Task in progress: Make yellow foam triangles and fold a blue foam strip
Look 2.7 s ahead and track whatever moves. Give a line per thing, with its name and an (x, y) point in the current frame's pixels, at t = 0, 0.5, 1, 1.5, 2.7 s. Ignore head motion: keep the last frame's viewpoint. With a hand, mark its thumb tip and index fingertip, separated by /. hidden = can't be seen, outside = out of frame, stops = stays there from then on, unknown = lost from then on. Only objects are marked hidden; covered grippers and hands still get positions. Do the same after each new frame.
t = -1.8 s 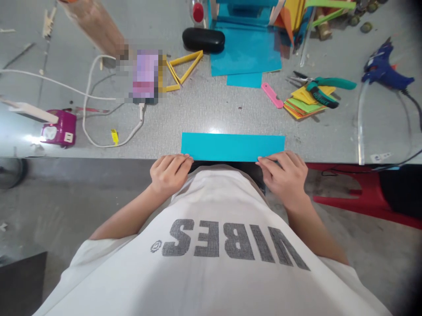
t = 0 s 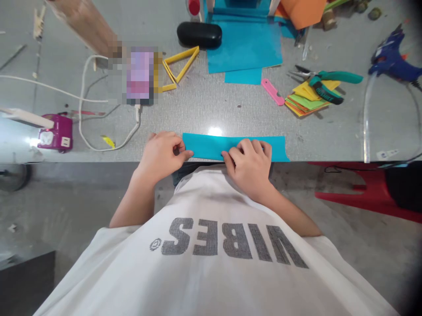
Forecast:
blue foam strip: (234, 147) (234, 139) stops
left hand: (191, 151)/(180, 155) (206, 154)/(219, 155) (216, 149)/(219, 154) (216, 149)/(214, 154) (215, 149)/(209, 151)
right hand: (225, 153)/(229, 159) (230, 146)/(235, 151) (232, 148)/(236, 152) (247, 148)/(252, 154) (268, 140)/(273, 147)

